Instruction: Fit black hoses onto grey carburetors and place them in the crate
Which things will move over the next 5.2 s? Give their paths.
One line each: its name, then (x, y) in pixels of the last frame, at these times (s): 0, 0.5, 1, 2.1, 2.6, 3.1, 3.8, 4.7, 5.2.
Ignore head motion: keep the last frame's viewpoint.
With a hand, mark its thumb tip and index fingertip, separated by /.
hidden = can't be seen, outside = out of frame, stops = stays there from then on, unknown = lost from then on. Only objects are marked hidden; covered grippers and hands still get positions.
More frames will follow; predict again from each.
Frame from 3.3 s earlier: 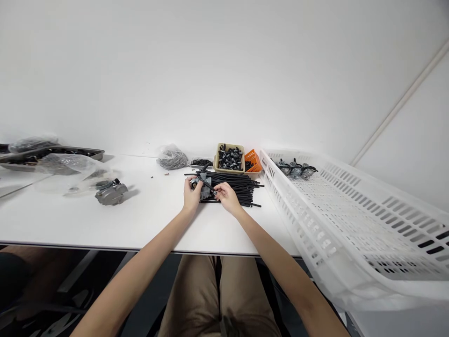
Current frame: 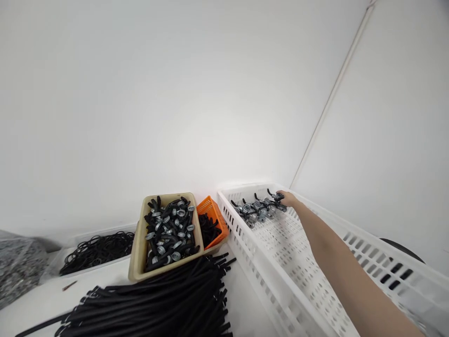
metal cap with black elbow: hidden hidden hidden (193, 290) (201, 328) (214, 323) outside outside outside
right hand: (282, 200)/(276, 192) (282, 199)/(277, 190) (237, 178)/(228, 171) (193, 298)/(197, 268) outside/(194, 316) (215, 334)/(213, 299) outside outside outside

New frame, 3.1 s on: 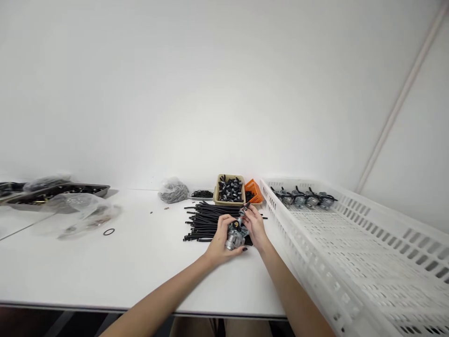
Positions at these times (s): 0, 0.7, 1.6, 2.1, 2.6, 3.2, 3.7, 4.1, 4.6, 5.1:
grey carburetor: (235, 236) (232, 243) (232, 245) (230, 243) (232, 246) stops
metal cap with black elbow: (243, 211) (235, 220) (235, 220) (231, 219) (234, 222) stops
left hand: (244, 248)/(236, 221) (241, 258)/(235, 230) (243, 258)/(237, 231) (242, 255)/(235, 229) (243, 258)/(237, 233) (243, 259)/(239, 234) (242, 255)/(237, 232) stops
right hand: (243, 210)/(244, 206) (236, 218)/(238, 212) (235, 218)/(237, 213) (234, 221)/(229, 216) (238, 218)/(233, 220) (233, 226)/(229, 219) (235, 222)/(234, 217) (238, 216)/(232, 218) (233, 224)/(228, 216) (234, 222)/(229, 219)

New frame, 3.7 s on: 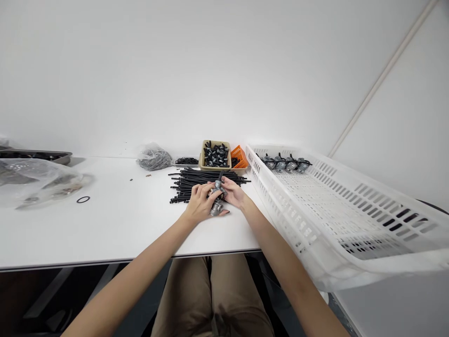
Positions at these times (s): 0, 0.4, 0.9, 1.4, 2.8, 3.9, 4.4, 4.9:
grey carburetor: (217, 202) (218, 202) (217, 202) (218, 203) (218, 202) (218, 202) (218, 187) (214, 192)
metal cap with black elbow: (218, 183) (218, 182) (219, 183) (220, 183) (219, 181) (220, 183) (227, 173) (216, 175)
left hand: (226, 211)/(222, 192) (226, 210)/(223, 192) (227, 210)/(223, 191) (227, 210)/(223, 192) (226, 208)/(222, 190) (225, 208)/(222, 191) (219, 198)/(211, 173) (215, 196)/(212, 178)
right hand: (220, 184)/(219, 179) (224, 178)/(217, 180) (219, 185)/(214, 179) (219, 183)/(215, 181) (218, 181)/(217, 182) (220, 180)/(216, 180) (223, 174)/(224, 172) (216, 177)/(212, 175)

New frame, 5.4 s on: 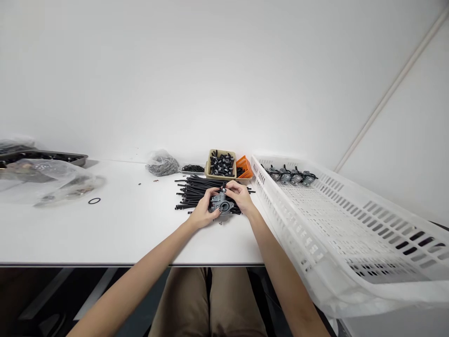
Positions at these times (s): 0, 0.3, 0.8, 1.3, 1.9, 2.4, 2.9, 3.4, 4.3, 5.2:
grey carburetor: (222, 204) (221, 205) (221, 206) (219, 203) (198, 188) (182, 184) (190, 185) (197, 188) stops
metal cap with black elbow: (223, 190) (223, 191) (224, 191) (220, 189) hidden hidden hidden hidden hidden (192, 174)
black rubber hose: hidden hidden hidden hidden hidden (225, 212) (259, 187) (234, 180) (245, 192) (247, 193)
left hand: (219, 209)/(219, 190) (218, 210)/(218, 190) (218, 210)/(218, 191) (216, 205)/(213, 186) (184, 179)/(193, 180) (164, 179)/(181, 177) (175, 177)/(189, 177) (191, 180)/(194, 182) (197, 183)/(191, 182) (195, 182)/(190, 181)
right hand: (224, 190)/(225, 189) (224, 192)/(227, 190) (224, 193)/(223, 192) (222, 195)/(217, 183) (210, 206)/(207, 193) (210, 208)/(205, 208) (258, 177)/(264, 169) (215, 189)/(216, 190) (210, 196)/(212, 197) (210, 195)/(212, 197)

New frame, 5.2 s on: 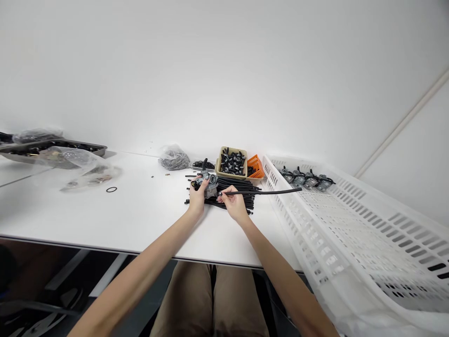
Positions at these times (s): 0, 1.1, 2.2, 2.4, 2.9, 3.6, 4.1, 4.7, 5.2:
grey carburetor: (208, 185) (218, 193) (219, 198) (221, 193) (207, 185) (211, 186) (212, 186) (216, 191) (217, 194)
metal cap with black elbow: (204, 169) (220, 179) (222, 181) (222, 176) (207, 171) (215, 174) (215, 174) (217, 176) (220, 178)
black rubber hose: (260, 193) (229, 196) (223, 208) (230, 200) (217, 192) (219, 196) (222, 195) (226, 195) (218, 199)
left hand: (207, 178)/(202, 176) (209, 178)/(219, 182) (212, 181)/(221, 190) (215, 183)/(224, 186) (211, 180)/(201, 171) (217, 184)/(209, 174) (217, 184)/(209, 174) (218, 185)/(212, 176) (206, 177)/(225, 186)
right hand: (221, 192)/(223, 194) (228, 189)/(227, 181) (229, 195)/(224, 183) (230, 189)/(228, 179) (220, 196)/(221, 196) (219, 200)/(222, 197) (224, 196)/(225, 196) (228, 195)/(228, 191) (235, 187)/(232, 181)

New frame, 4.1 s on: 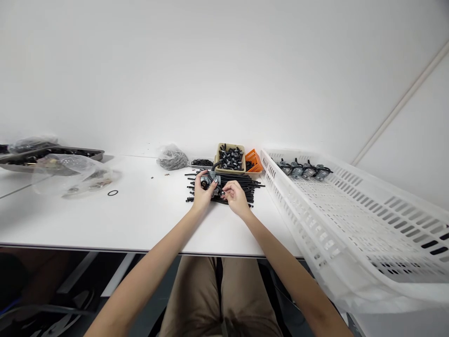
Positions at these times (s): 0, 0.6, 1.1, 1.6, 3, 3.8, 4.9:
grey carburetor: (211, 183) (215, 187) (216, 190) (224, 201) (216, 187) (302, 129) (280, 168)
metal cap with black elbow: (213, 171) (215, 173) (218, 175) (231, 184) (217, 175) (304, 114) hidden
black rubber hose: (221, 191) (226, 191) (218, 195) (225, 210) (222, 192) hidden hidden
left hand: (216, 181)/(208, 172) (217, 181)/(211, 173) (205, 175)/(224, 182) (214, 181)/(232, 193) (208, 180)/(211, 177) (223, 200)/(228, 193) (234, 209)/(238, 205)
right hand: (224, 192)/(224, 192) (227, 190)/(227, 187) (234, 182)/(230, 177) (233, 185)/(228, 181) (217, 195)/(222, 175) (300, 128)/(307, 120) (275, 175)/(277, 165)

